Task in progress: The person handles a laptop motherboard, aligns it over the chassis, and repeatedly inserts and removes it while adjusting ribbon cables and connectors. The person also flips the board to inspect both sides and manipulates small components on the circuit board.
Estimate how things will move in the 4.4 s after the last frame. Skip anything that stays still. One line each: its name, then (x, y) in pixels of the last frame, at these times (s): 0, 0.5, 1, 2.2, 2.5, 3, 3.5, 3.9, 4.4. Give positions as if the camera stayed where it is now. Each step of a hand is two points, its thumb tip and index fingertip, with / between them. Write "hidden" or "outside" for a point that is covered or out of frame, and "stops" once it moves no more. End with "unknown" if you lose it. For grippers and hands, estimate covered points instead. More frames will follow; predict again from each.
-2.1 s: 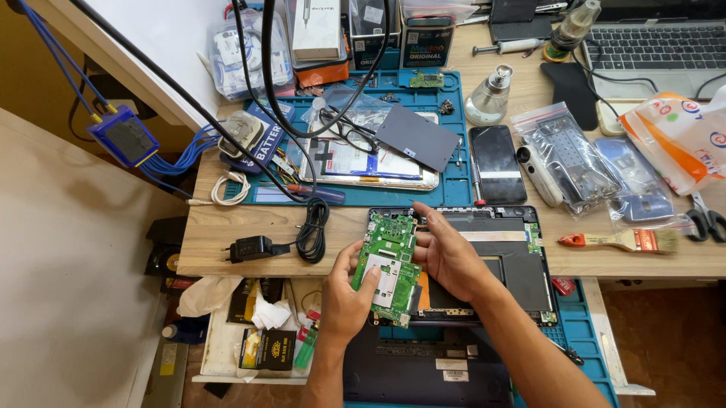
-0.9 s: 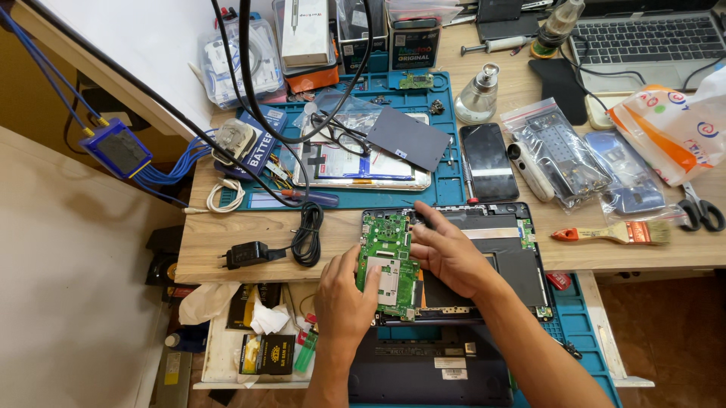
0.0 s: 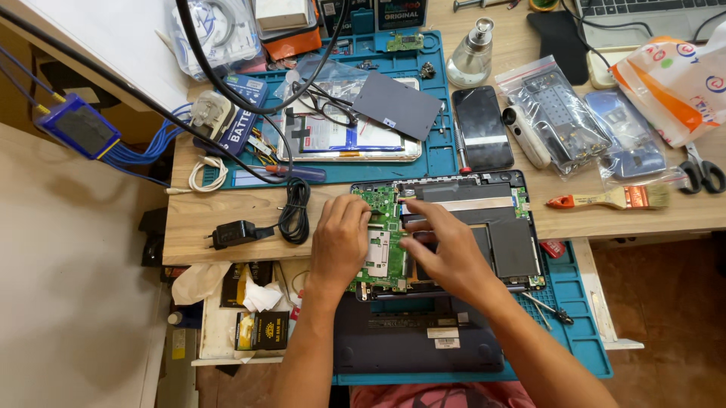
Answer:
left hand: (367, 211)/(369, 213) (368, 212)/(368, 213) (371, 214)/(371, 214) (370, 220)/(371, 218) (370, 224)/(371, 220) (369, 222)/(372, 223) (373, 223)/(374, 223) stops
right hand: (403, 243)/(406, 201) (398, 291)/(396, 226) (412, 286)/(399, 230) (402, 280)/(402, 288) (397, 296)/(404, 296) (408, 223)/(407, 208) (397, 225)/(406, 205) (385, 181)/(384, 188) (392, 183)/(387, 190)

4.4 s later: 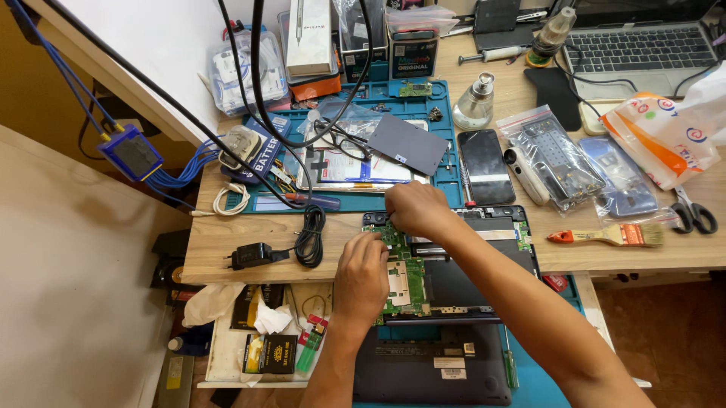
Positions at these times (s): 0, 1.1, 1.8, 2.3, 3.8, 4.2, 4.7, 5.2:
left hand: (386, 253)/(386, 251) (383, 254)/(383, 253) (381, 249)/(382, 247) (383, 249)/(384, 243) (368, 263)/(363, 252) (368, 261)/(367, 247) (367, 254)/(371, 238) (367, 255)/(370, 234)
right hand: (402, 212)/(398, 218) (394, 216)/(390, 219) (386, 211)/(380, 210) (423, 322)/(421, 285) (433, 295)/(427, 283) stops

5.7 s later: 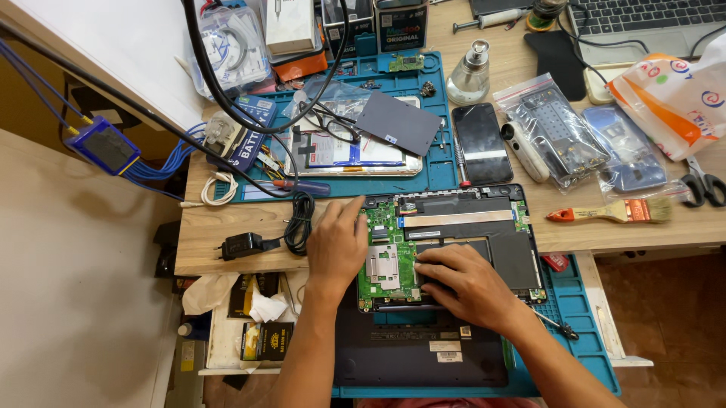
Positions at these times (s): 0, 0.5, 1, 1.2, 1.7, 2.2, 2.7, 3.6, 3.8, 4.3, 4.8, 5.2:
left hand: (361, 218)/(365, 197) (377, 209)/(382, 204) (362, 244)/(354, 240) (362, 244)/(356, 240) (389, 299)/(393, 287) (394, 300)/(390, 304) (357, 288)/(356, 279) (364, 274)/(364, 275) (362, 274)/(363, 275) (364, 274)/(364, 277) (365, 274)/(358, 277) (363, 275)/(353, 270)
right hand: (422, 283)/(414, 269) (424, 281)/(417, 268) (421, 281)/(414, 269) (420, 281)/(413, 269) (419, 280)/(411, 267) (420, 279)/(413, 266) (418, 279)/(412, 269) (392, 273)/(388, 240) (366, 282)/(380, 229) (431, 244)/(426, 222) (418, 288)/(411, 257) (456, 264)/(452, 247)

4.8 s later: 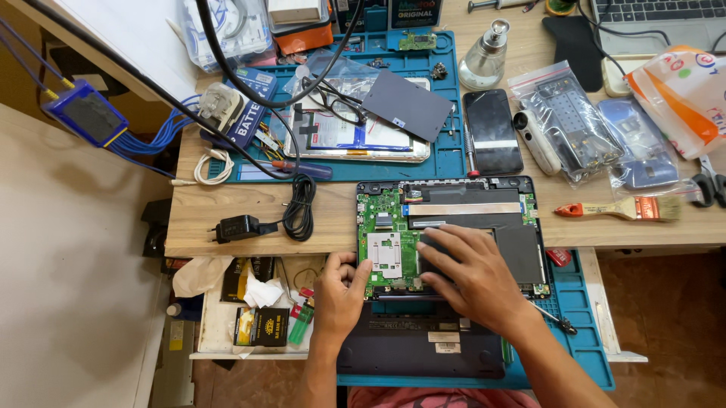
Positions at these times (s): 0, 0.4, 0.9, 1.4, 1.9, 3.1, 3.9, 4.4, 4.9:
beige ribbon cable with blue ends: (463, 209) (463, 209) (497, 196) (505, 193) (516, 200) (505, 200) stops
left hand: (368, 262)/(360, 264) (366, 262)/(355, 257) (395, 218)/(400, 209) (396, 218)/(406, 214) (393, 201)/(409, 211) (385, 229)/(406, 213) stops
right hand: (424, 278)/(419, 246) (464, 256)/(461, 238) (422, 214)/(420, 198) (426, 210)/(426, 205) (430, 203)/(430, 200) (426, 213)/(424, 215) stops

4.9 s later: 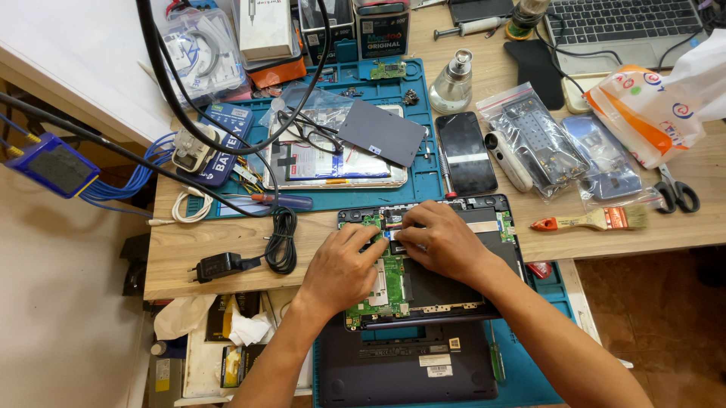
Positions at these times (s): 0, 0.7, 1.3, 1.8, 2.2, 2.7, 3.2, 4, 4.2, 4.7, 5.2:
left hand: (366, 260)/(388, 239) (366, 262)/(386, 238) (364, 262)/(385, 239) (366, 263)/(383, 239) (367, 264)/(387, 238) (356, 254)/(370, 234) (351, 244)/(365, 222) (365, 251)/(377, 231) (368, 251)/(376, 231) (374, 253)/(377, 230) (374, 254)/(378, 232)
right hand: (404, 241)/(400, 241) (405, 239)/(401, 241) (405, 241)/(401, 243) (408, 254)/(400, 249) (409, 252)/(400, 249) (397, 230)/(394, 222) (388, 228)/(387, 224) (389, 228)/(388, 227) (390, 229)/(391, 229) (393, 231)/(392, 232) (390, 225)/(391, 224)

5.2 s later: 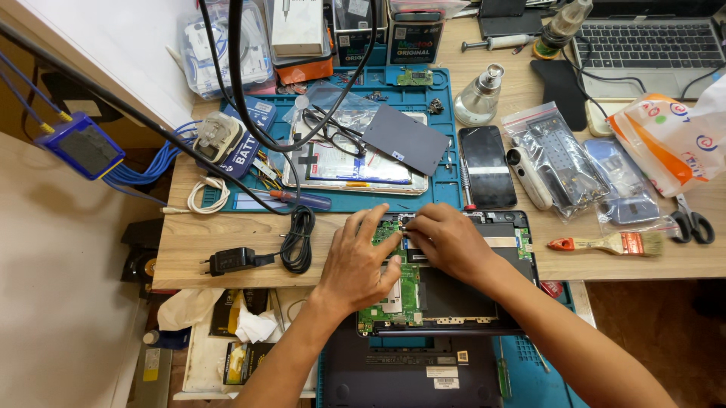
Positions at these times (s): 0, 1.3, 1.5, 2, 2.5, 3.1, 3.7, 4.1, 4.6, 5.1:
left hand: (396, 260)/(399, 238) (391, 258)/(397, 236) (388, 257)/(397, 237) (394, 258)/(399, 242) (396, 263)/(399, 240) (393, 259)/(397, 240) (400, 256)/(402, 234) (403, 263)/(401, 239) (383, 253)/(385, 225) (392, 235)/(360, 206)
right hand: (410, 233)/(411, 231) (412, 233)/(410, 230) (411, 234)/(409, 231) (407, 232)/(409, 233) (407, 233)/(410, 233) (413, 235)/(406, 239) (435, 232)/(417, 230) (438, 232)/(422, 228) (447, 247)/(430, 236) (526, 286)/(517, 267)

